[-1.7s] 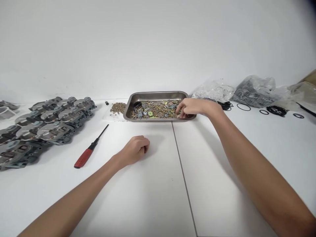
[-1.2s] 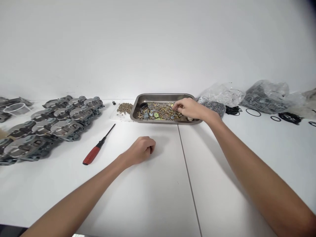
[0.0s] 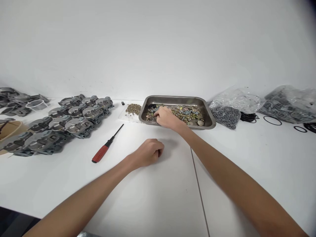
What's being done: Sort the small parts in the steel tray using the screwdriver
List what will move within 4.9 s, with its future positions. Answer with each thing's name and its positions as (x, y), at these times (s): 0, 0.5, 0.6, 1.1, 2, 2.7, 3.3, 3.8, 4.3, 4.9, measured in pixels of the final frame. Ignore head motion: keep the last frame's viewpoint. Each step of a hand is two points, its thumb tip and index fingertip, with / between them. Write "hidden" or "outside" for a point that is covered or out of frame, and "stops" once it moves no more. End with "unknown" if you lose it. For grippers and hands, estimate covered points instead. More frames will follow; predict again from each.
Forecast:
left hand: (151, 153)/(156, 157) (151, 153)/(158, 157) (151, 152)/(158, 156) (155, 123)/(162, 130) (163, 120)/(164, 122) (168, 120)/(168, 123) (166, 114)/(167, 117) (169, 111)/(167, 116) (166, 107)/(166, 111) (166, 106)/(167, 110)
right hand: (161, 118)/(153, 120) (167, 107)/(161, 111) (172, 106)/(165, 110) (181, 105)/(173, 109) (183, 123)/(180, 122) (186, 114)/(188, 115) (200, 104)/(196, 106) (201, 109)/(195, 111) (200, 106)/(194, 108) (189, 106)/(186, 105)

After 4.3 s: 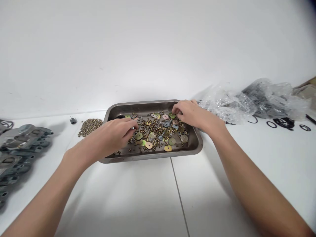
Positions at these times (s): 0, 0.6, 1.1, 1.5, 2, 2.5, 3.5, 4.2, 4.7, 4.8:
left hand: (134, 129)/(136, 131) (134, 129)/(138, 131) (134, 127)/(137, 130) (129, 126)/(131, 127) (129, 126)/(131, 126) (130, 125)/(132, 128) (127, 124)/(131, 127) (141, 134)/(144, 132) (136, 122)/(139, 123) (136, 122)/(140, 124)
right hand: (180, 114)/(174, 117) (167, 114)/(163, 111) (167, 115)/(165, 117) (202, 90)/(198, 90) (241, 92)/(238, 91) (165, 116)/(161, 117) (165, 127)/(165, 129) (144, 133)/(143, 124) (146, 128)/(142, 121) (146, 130)/(141, 121)

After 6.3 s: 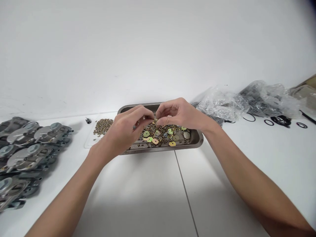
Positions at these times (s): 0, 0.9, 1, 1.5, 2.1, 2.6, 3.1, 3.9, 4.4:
red-handled screwdriver: hidden hidden hidden (95, 163) (95, 163) (95, 163) (95, 163) (90, 154) (84, 114)
left hand: (150, 119)/(152, 121) (139, 134)/(141, 140) unknown
right hand: (157, 125)/(156, 121) (180, 116)/(173, 119) (182, 114)/(173, 117) (181, 120)/(175, 120) (181, 119)/(174, 120) (177, 114)/(172, 118) (174, 139)/(170, 137) (186, 168)/(184, 158) (190, 168)/(186, 160)

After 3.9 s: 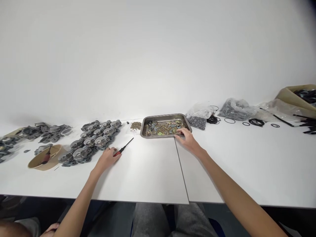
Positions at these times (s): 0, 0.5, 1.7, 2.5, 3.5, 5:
red-handled screwdriver: (120, 151) (124, 121) (133, 127) (127, 125) (120, 124) (122, 121)
left hand: (121, 152)/(118, 149) (124, 119)/(122, 120) (134, 124)/(132, 126) (128, 122)/(127, 124) (124, 123)/(122, 124) (129, 123)/(127, 122)
right hand: (176, 135)/(176, 133) (177, 134)/(177, 133) (173, 137)/(172, 138) stops

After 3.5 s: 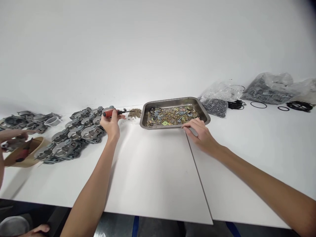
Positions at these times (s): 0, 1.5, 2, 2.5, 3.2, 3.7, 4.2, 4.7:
red-handled screwdriver: (117, 113) (121, 109) (123, 110) (125, 111) (146, 117) (136, 114) (119, 113) (120, 114)
left hand: (115, 109)/(114, 111) (121, 109)/(120, 107) unknown

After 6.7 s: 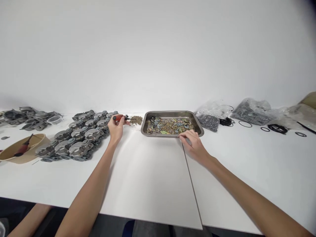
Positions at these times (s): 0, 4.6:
red-handled screwdriver: (123, 118) (105, 184)
left hand: (125, 118)/(123, 117) outside/(9, 152)
right hand: (181, 137)/(179, 139) (219, 148)/(210, 151)

